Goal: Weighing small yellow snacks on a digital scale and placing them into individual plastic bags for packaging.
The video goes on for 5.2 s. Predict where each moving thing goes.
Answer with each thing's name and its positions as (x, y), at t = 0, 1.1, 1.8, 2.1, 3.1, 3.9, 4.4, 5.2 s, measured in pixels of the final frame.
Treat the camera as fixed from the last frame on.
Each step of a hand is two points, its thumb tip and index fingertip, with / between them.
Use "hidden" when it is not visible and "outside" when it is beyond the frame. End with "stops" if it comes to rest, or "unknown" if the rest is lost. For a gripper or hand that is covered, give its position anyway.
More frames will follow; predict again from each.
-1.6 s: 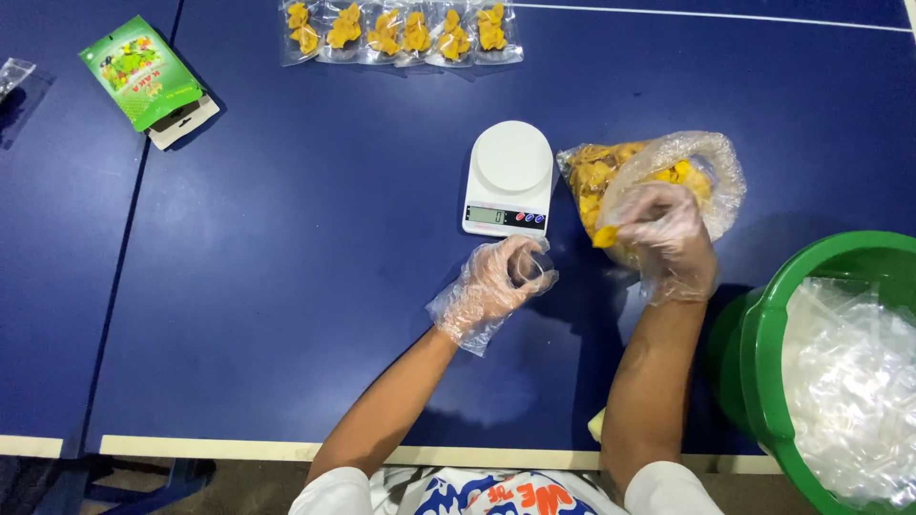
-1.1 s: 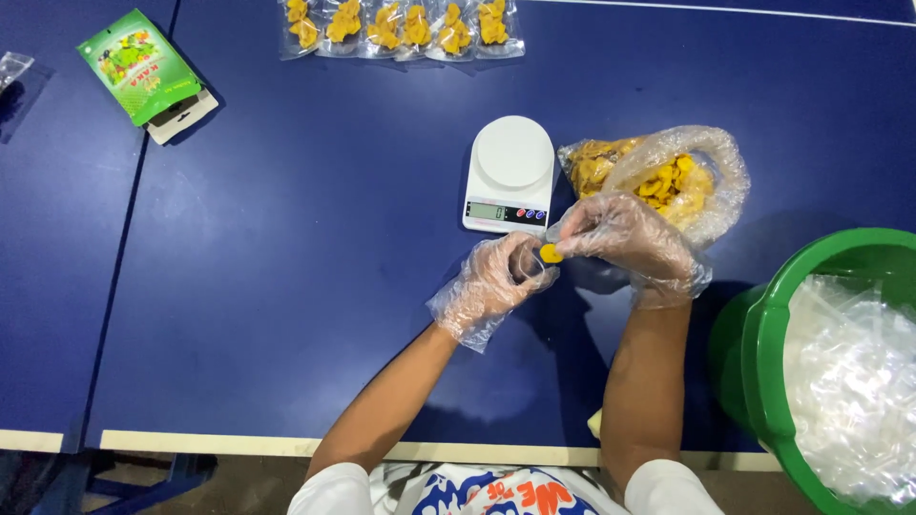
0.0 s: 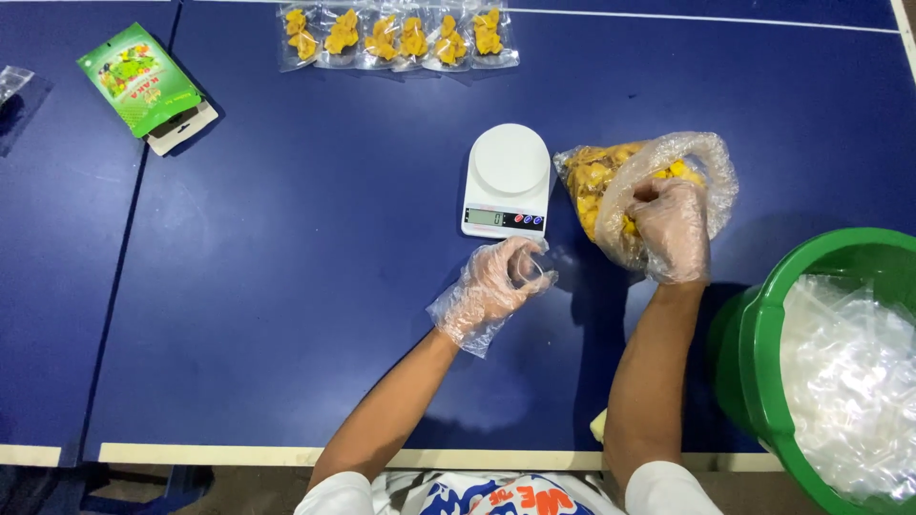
left hand: (548, 286)/(541, 254) (548, 280)/(536, 254) (550, 273)/(539, 247) stops
right hand: (624, 203)/(623, 193) (641, 194)/(639, 187) (638, 193)/(637, 187) (637, 193)/(637, 187) (646, 189)/(646, 181) (524, 240)/(529, 222) (615, 187)/(617, 184) (648, 188)/(647, 188)

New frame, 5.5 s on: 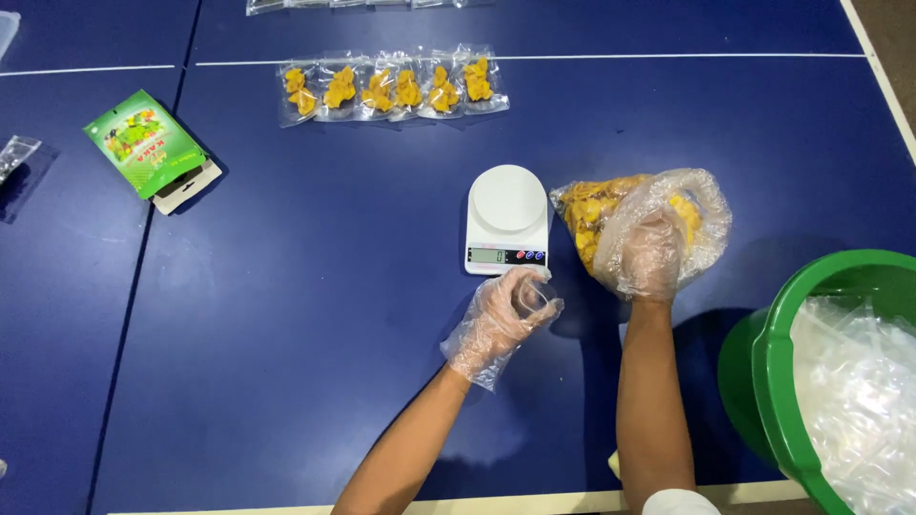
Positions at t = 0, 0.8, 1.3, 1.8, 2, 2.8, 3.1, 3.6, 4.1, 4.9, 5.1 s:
yellow snack chip: hidden hidden hidden hidden hidden hidden (652, 245) (558, 279) (525, 306) (517, 313) (517, 313)
right hand: (645, 227)/(651, 223) (645, 262)/(661, 264) (696, 256)/(685, 268) (631, 236)/(637, 235) (647, 231)/(652, 231) (638, 242)/(644, 238) (656, 241)/(661, 240) (557, 265)/(564, 267) (537, 281)/(539, 281) (647, 256)/(641, 246) (622, 280)/(628, 252)

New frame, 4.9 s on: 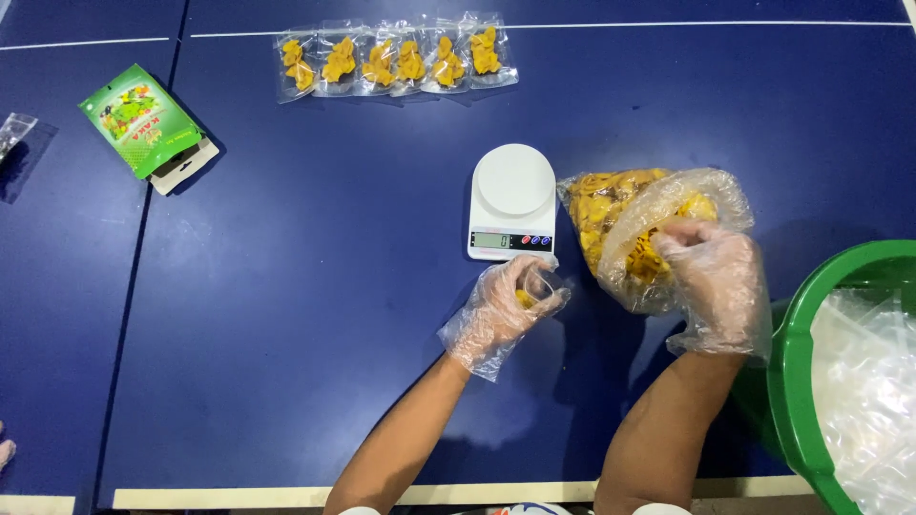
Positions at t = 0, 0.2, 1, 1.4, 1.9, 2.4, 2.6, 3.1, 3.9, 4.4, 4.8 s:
yellow snack chip: hidden hidden hidden hidden hidden hidden hidden (573, 278) (526, 286) stops
right hand: (664, 240)/(659, 229) (637, 265)/(644, 235) (638, 269)/(644, 244) (636, 267)/(639, 248) (641, 274)/(641, 252) (640, 267)/(646, 243) (639, 269)/(648, 242) (568, 294)/(568, 267) (558, 290)/(556, 270) (639, 274)/(644, 252) (639, 270)/(644, 246)

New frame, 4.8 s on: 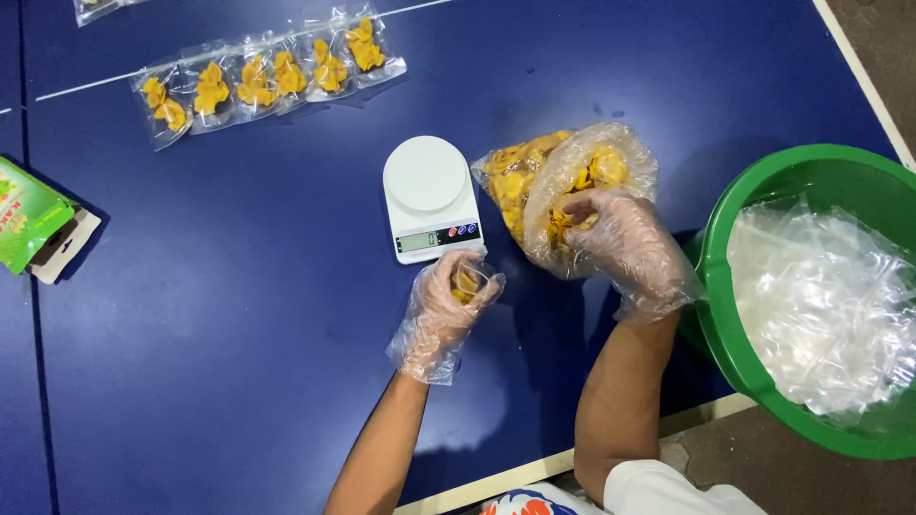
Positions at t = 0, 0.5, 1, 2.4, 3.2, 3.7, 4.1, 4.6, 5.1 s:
right hand: (563, 236)/(564, 210) (565, 240)/(556, 222) (566, 232)/(561, 210) (476, 269)/(473, 261) (557, 226)/(564, 204) (547, 230)/(551, 217) (546, 228)/(550, 218) (552, 237)/(555, 212) (477, 267)/(475, 253)

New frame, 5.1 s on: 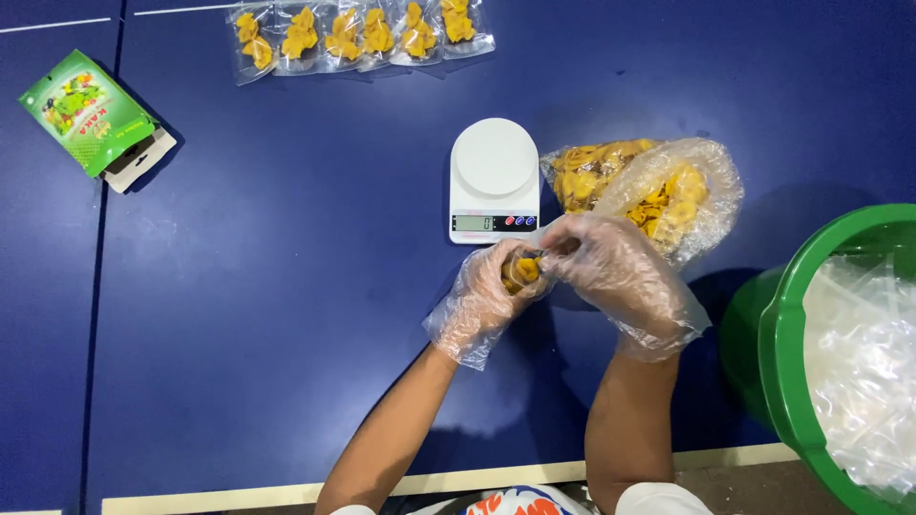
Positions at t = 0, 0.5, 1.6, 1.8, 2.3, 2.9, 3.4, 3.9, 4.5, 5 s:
small clear plastic pouch: (522, 270) (519, 272) (506, 238) (521, 218) (502, 230) (499, 237) (498, 243) (490, 243) (510, 275) (525, 277)
left hand: (550, 288)/(535, 254) (547, 288)/(532, 260) (514, 298)/(463, 221) (500, 272)/(443, 214) (486, 249)/(458, 209) (480, 253)/(460, 215) (473, 250)/(457, 212) (506, 262)/(448, 216) (536, 275)/(514, 240) (553, 287)/(537, 252)
right hand: (538, 260)/(538, 246) (536, 269)/(523, 254) (542, 228)/(541, 234) (579, 209)/(581, 212) (526, 227)/(533, 230) (522, 234)/(519, 217) (521, 241)/(520, 231) (518, 240)/(521, 240) (532, 251)/(535, 240) (620, 253)/(621, 218)

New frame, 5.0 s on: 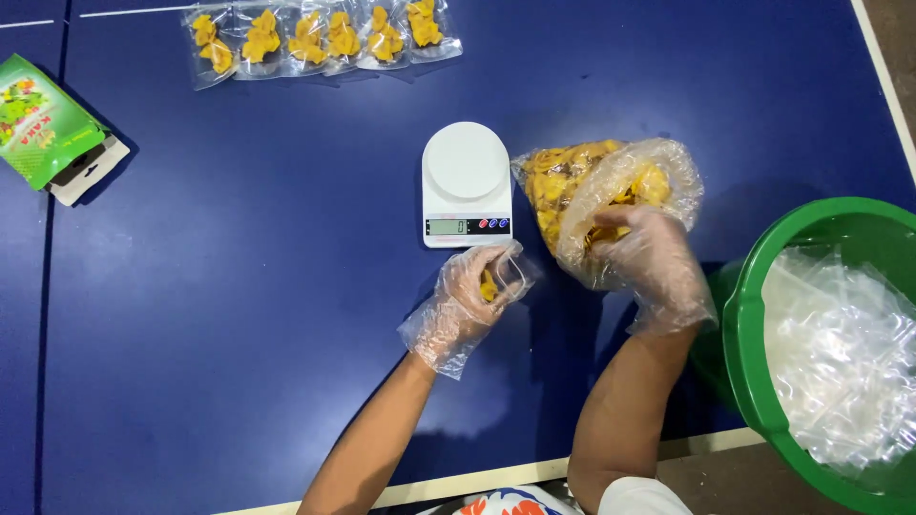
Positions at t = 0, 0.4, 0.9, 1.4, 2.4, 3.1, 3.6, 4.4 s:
right hand: (593, 252)/(592, 218) (585, 239)/(590, 228) (599, 230)/(595, 220) (600, 230)/(592, 229) (588, 226)/(591, 222) (592, 235)/(586, 224) (600, 232)/(597, 215) (597, 224)/(591, 222)

